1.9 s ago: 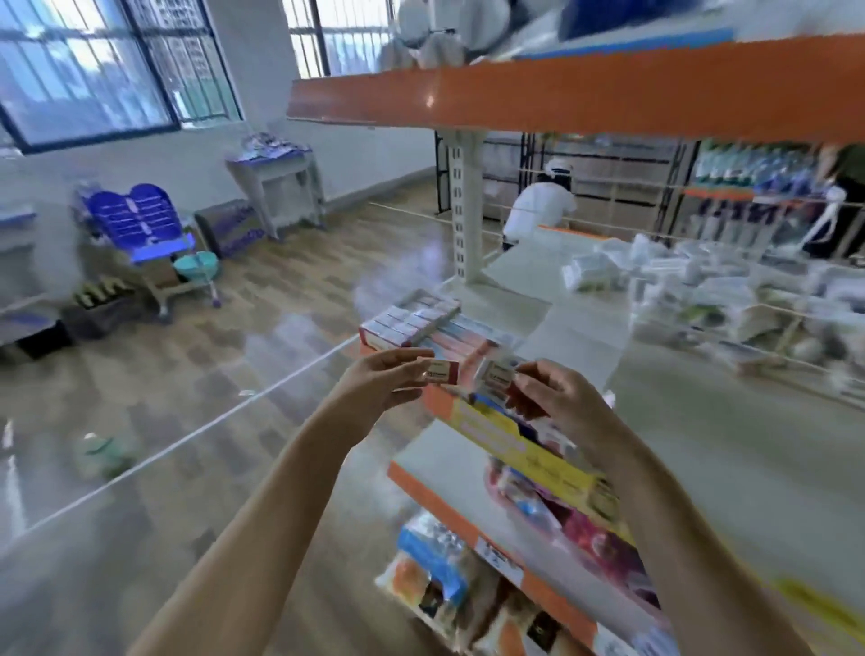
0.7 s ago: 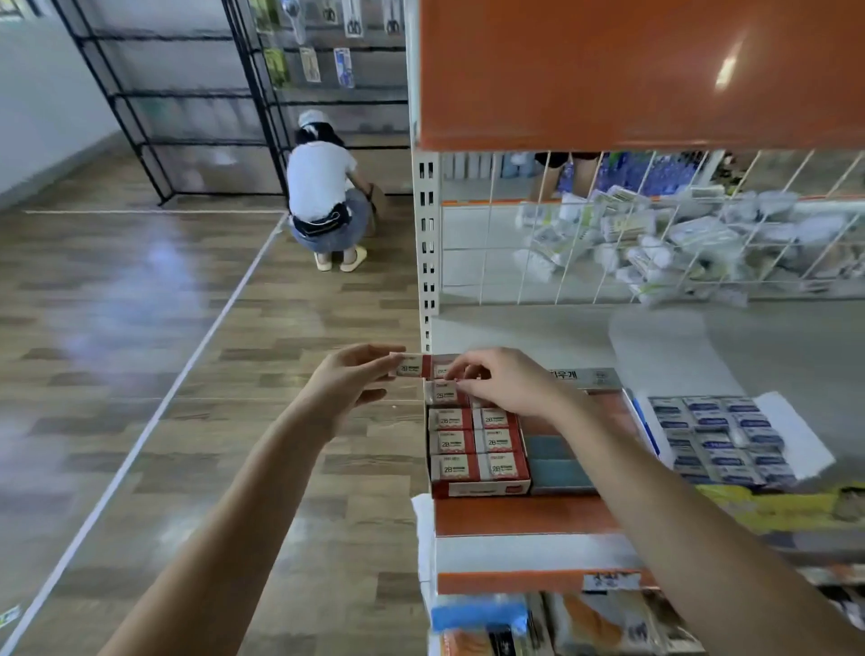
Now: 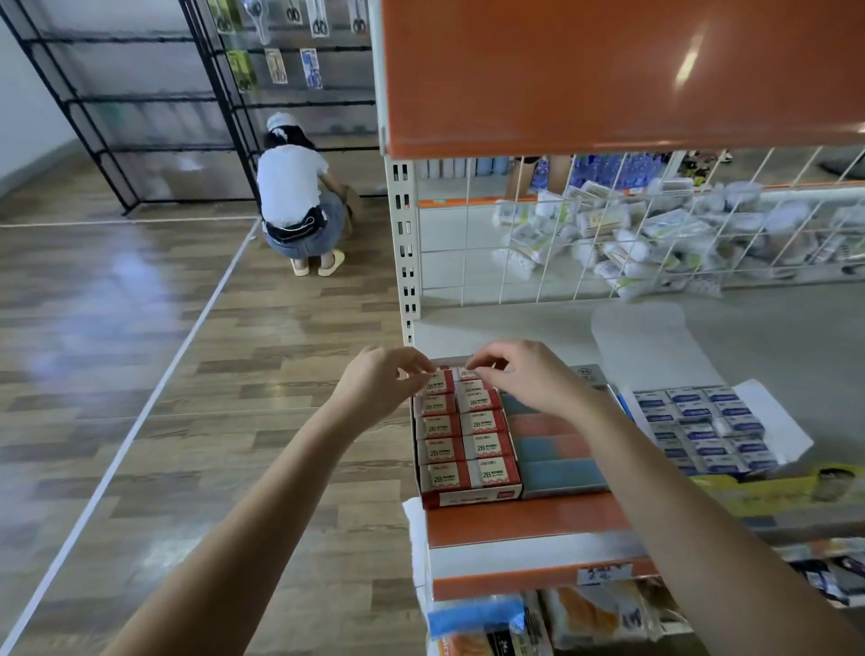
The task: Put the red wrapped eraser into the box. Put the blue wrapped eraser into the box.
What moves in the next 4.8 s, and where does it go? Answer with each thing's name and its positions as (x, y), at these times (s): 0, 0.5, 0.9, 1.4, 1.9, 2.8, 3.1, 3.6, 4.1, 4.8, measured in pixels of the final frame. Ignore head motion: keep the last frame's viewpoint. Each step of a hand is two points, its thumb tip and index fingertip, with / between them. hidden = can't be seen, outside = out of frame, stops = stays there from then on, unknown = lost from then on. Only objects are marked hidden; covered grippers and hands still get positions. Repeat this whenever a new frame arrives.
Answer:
blue wrapped eraser: hidden hidden hidden outside outside outside outside outside (784, 569) (441, 391)
red wrapped eraser: hidden hidden hidden outside outside outside outside outside (858, 505) (472, 368)
left hand: (429, 372)/(434, 365) (495, 341)/(497, 330) (834, 378)/(824, 353) outside outside outside outside outside (779, 603)/(764, 571) (436, 412)/(424, 384)
right hand: (475, 366)/(464, 363) (522, 357)/(511, 341) (859, 395)/(842, 359) outside outside outside outside outside (835, 473)/(859, 492) (477, 356)/(474, 356)

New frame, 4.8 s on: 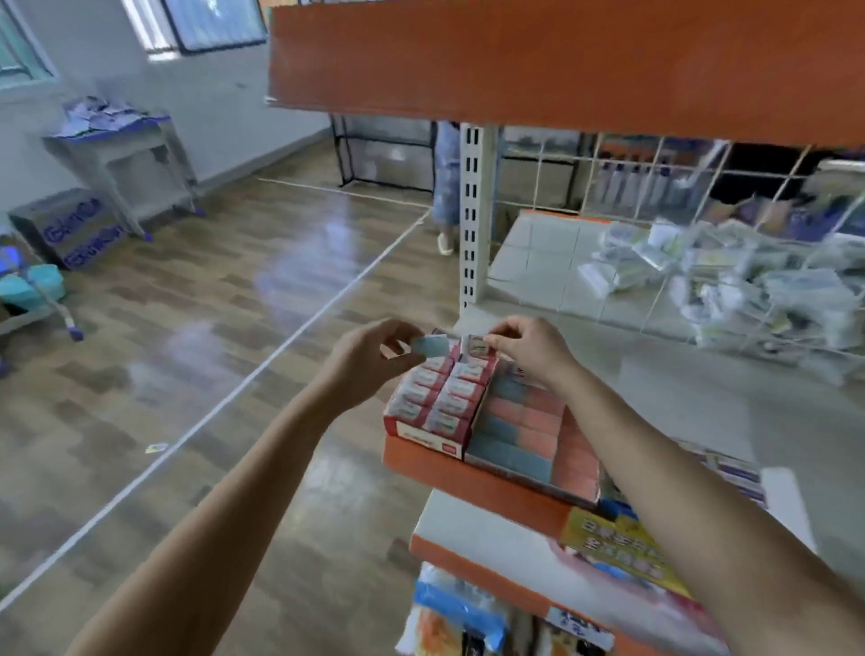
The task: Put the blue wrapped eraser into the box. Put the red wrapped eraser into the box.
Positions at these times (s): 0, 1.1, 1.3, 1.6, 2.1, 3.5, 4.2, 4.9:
blue wrapped eraser: (430, 346) (551, 398) (577, 409) (586, 414) hidden hidden hidden hidden
left hand: (420, 361)/(421, 337) (543, 399)/(553, 376) (573, 408)/(577, 386) (583, 406)/(587, 395) (647, 389)/(651, 373) outside outside outside
right hand: (486, 338)/(487, 339) (599, 393)/(600, 385) (620, 406)/(618, 395) (632, 418)/(626, 405) (701, 435)/(700, 416) outside outside outside

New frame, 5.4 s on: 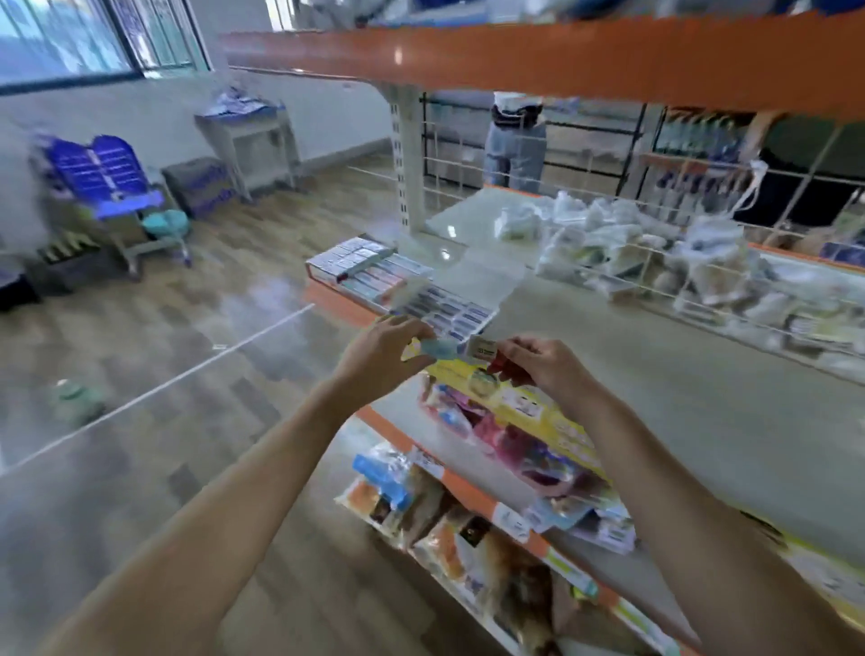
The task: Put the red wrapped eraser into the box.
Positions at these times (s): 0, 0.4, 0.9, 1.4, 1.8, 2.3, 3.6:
blue wrapped eraser: (438, 348) (386, 273) (403, 273) (405, 281) (404, 283) (399, 278) hidden
red wrapped eraser: (484, 350) (430, 273) (425, 249) (423, 247) (417, 248) (375, 225) (352, 224)
left hand: (430, 361)/(427, 339) (382, 280)/(384, 265) (402, 282)/(411, 271) (410, 285)/(427, 275) (407, 286)/(417, 280) (350, 266)/(359, 260) (337, 264)/(355, 256)
right hand: (501, 344)/(489, 354) (445, 271)/(436, 277) (439, 251)/(436, 253) (438, 250)/(437, 253) (431, 251)/(429, 254) (384, 229)/(387, 231) (380, 228)/(365, 228)

